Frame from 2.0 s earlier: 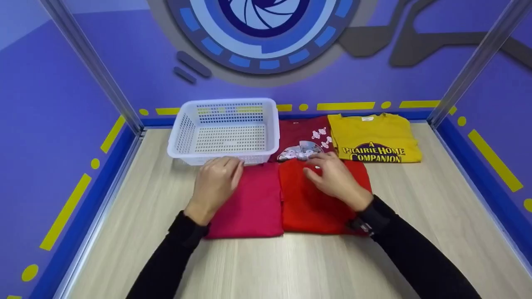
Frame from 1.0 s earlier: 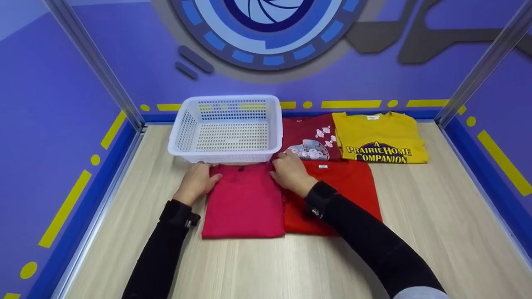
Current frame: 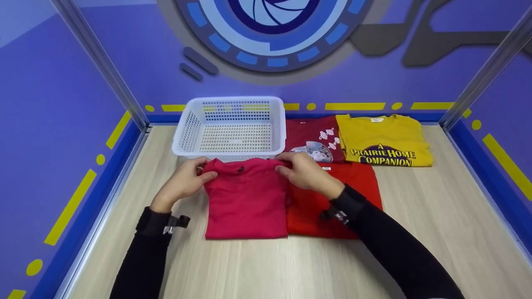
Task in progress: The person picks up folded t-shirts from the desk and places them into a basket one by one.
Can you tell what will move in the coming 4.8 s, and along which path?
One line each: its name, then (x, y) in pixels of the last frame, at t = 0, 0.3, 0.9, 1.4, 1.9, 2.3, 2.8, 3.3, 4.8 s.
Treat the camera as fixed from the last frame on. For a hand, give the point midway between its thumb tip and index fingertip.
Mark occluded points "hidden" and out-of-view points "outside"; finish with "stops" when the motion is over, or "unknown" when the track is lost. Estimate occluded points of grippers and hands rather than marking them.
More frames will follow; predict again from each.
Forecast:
pink folded t-shirt: (247, 199) (246, 193) (234, 159) (220, 137) (225, 130) (227, 135) (231, 139) (229, 137) (235, 133)
left hand: (220, 176) (216, 171) (197, 145) (187, 110) (200, 97) (205, 106) (206, 115) (205, 115) (220, 111)
right hand: (277, 169) (277, 164) (272, 137) (260, 110) (262, 101) (263, 110) (262, 119) stops

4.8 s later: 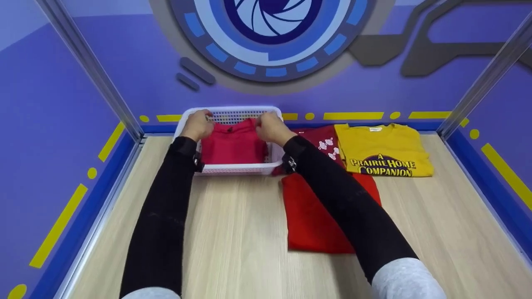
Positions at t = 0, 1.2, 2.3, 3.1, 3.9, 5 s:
bright red folded t-shirt: (329, 213) (329, 213) (315, 216) (298, 219) stops
left hand: (217, 122) (308, 196) (289, 213) (270, 204) (266, 188) (267, 186)
right hand: (261, 132) (348, 187) (335, 205) (333, 190) (330, 189) (330, 182)

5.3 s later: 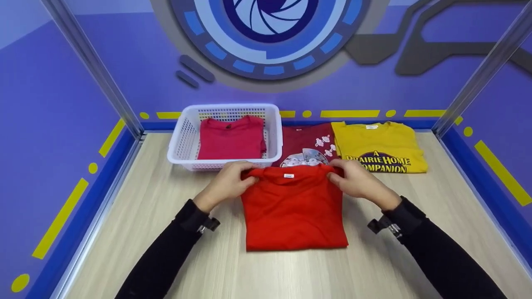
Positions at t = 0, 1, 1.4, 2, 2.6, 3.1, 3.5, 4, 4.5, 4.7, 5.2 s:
bright red folded t-shirt: (294, 208) (275, 169) (248, 160) (224, 143) (225, 137) (226, 139) (227, 144) (228, 145) (228, 143) (228, 140) (231, 139)
left hand: (262, 176) (237, 149) (212, 137) (187, 114) (195, 102) (199, 110) (203, 122) (202, 126) (202, 123) stops
right hand: (329, 175) (320, 147) (293, 138) (267, 118) (265, 108) (264, 115) (263, 125) (264, 128) (263, 126) (264, 126) (266, 123)

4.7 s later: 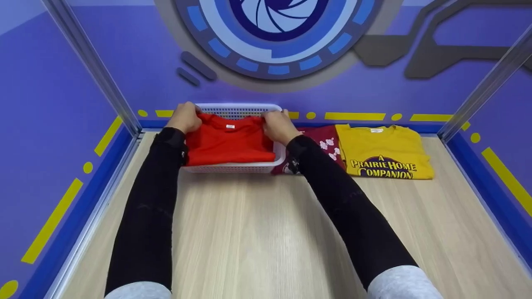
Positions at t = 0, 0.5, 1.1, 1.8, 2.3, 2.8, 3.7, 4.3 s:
left hand: (204, 121) (206, 121) (206, 113) (226, 141) (219, 160) (263, 147) (306, 165) (303, 173)
right hand: (267, 127) (269, 124) (270, 118) (261, 150) (260, 162) (286, 147) (326, 158) (324, 166)

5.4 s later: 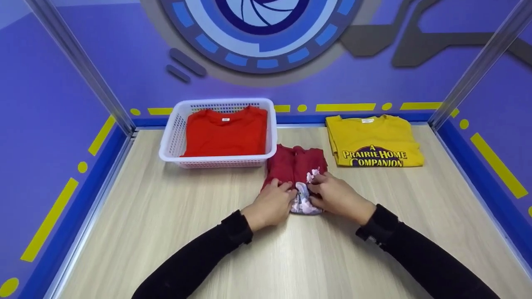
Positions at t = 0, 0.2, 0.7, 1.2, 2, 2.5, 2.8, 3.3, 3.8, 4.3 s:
maroon printed t-shirt: (296, 179) (295, 185) (293, 197) (293, 202) (295, 203) (295, 203) (295, 203) (296, 203) (294, 190) (278, 161)
left hand: (297, 199) (296, 206) (294, 220) (288, 223) (263, 179) (263, 181) (264, 183) (264, 181) (264, 166) (247, 147)
right hand: (310, 196) (311, 202) (314, 211) (319, 214) (323, 174) (319, 175) (320, 176) (322, 174) (329, 164) (320, 149)

